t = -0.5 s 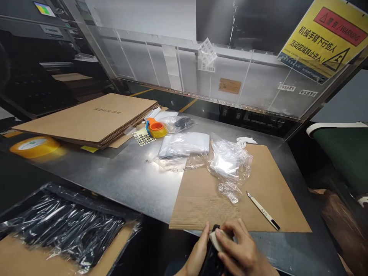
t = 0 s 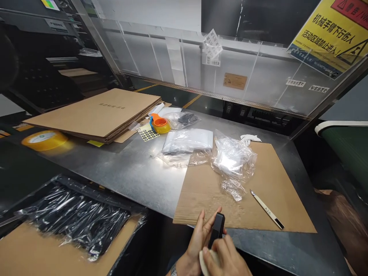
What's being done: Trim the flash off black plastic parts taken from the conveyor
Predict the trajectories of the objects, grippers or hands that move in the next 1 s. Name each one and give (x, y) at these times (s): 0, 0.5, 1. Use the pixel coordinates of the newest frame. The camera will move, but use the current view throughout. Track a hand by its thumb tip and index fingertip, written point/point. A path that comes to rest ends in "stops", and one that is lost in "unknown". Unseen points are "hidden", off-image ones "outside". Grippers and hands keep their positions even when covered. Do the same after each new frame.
black plastic housing: (216, 236) (207, 238) (200, 228)
beige wedge-shaped pad: (204, 262) (219, 251) (222, 240)
left hand: (207, 209)/(222, 208) (205, 205)/(213, 200) (199, 208)/(206, 210)
right hand: (210, 259)/(204, 248) (224, 261)/(216, 241) (232, 248)/(226, 234)

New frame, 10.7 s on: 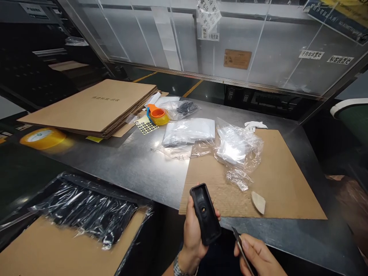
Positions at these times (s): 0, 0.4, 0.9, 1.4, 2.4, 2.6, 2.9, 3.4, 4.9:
black plastic housing: (205, 214) (215, 221) (218, 223) (228, 238) (233, 250) (233, 250) (232, 250) (228, 242) (229, 246)
cream-handled trimming knife: (244, 252) (242, 232) (276, 202) (292, 210) stops
left hand: (195, 195)/(211, 197) (206, 197)/(224, 211) (212, 199)/(226, 211) (226, 209)/(237, 227) (234, 224)/(246, 236) (234, 224)/(247, 237) (226, 220)/(244, 250) (220, 215)/(227, 217) (222, 217)/(241, 238)
right hand: (240, 240)/(235, 257) (239, 237)/(235, 238) (271, 201)/(268, 199) (246, 243)/(239, 224) (239, 229)/(238, 227) (240, 226)/(237, 228) (251, 214)/(248, 224) (232, 249)/(243, 265) (238, 210)/(239, 223)

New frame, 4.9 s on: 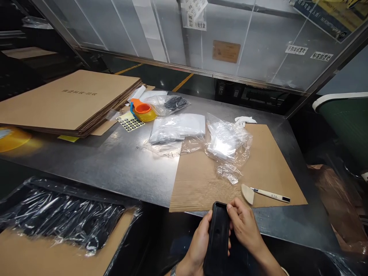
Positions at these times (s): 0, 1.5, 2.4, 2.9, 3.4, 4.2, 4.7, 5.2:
black plastic housing: (218, 238) (212, 176) (212, 176) (212, 176) (212, 176) (215, 190) (212, 201) (207, 200)
clear plastic film strip: hidden hidden (239, 157) (232, 181) (217, 185) (190, 169) (195, 177) (201, 186)
left hand: (212, 211)/(230, 229) (234, 163)/(234, 155) (237, 159)/(240, 157) (230, 175)/(227, 181) (210, 181)/(216, 178) (185, 181)/(189, 177) (196, 190)/(201, 186) (204, 198)/(210, 195)
right hand: (227, 203)/(228, 215) (234, 155)/(235, 153) (242, 152)/(243, 158) (235, 180)/(240, 184) (223, 182)/(221, 185) (220, 194)/(220, 196) (217, 203)/(220, 214) (215, 202)/(213, 203)

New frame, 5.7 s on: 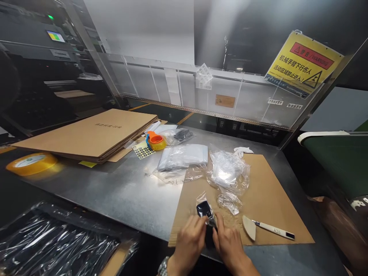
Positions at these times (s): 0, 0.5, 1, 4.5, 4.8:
black plastic housing: (207, 221) (210, 228) (214, 220) (214, 255) (216, 263)
clear plastic film strip: (205, 210) (213, 225) (215, 218) hidden hidden
left hand: (208, 231)/(213, 228) (205, 230)/(210, 230) (205, 211)/(208, 215) (223, 268)/(220, 252) (225, 272)/(223, 256)
right hand: (216, 231)/(215, 214) (221, 229)/(215, 228) (224, 221)/(216, 212) (244, 230)/(244, 222) (244, 232)/(242, 224)

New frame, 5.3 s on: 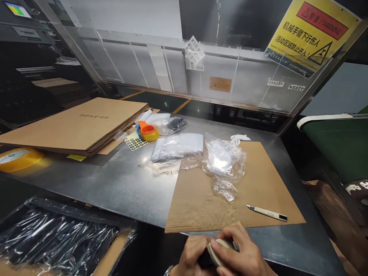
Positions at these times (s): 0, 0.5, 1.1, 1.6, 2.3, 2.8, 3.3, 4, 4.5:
black plastic housing: (209, 256) (209, 261) (208, 262) (203, 233) (206, 244) (205, 236) (204, 231) (211, 243) (216, 253)
beige wedge-shaped pad: (219, 253) (223, 254) (221, 256) (212, 241) (211, 227) (196, 254) (201, 258) (231, 205) (234, 205)
left hand: (220, 268)/(218, 257) (221, 271)/(220, 262) (221, 273)/(217, 268) (201, 222)/(213, 221) (201, 224)/(217, 236) (201, 216)/(216, 221) (204, 217)/(203, 211) (217, 241)/(217, 230) unknown
right hand: (224, 275)/(212, 246) (225, 274)/(213, 248) (222, 273)/(210, 250) (217, 255)/(216, 228) (217, 239)/(211, 221) (204, 261)/(197, 241) (205, 261)/(200, 250) (231, 211)/(227, 202) (227, 245)/(223, 244)

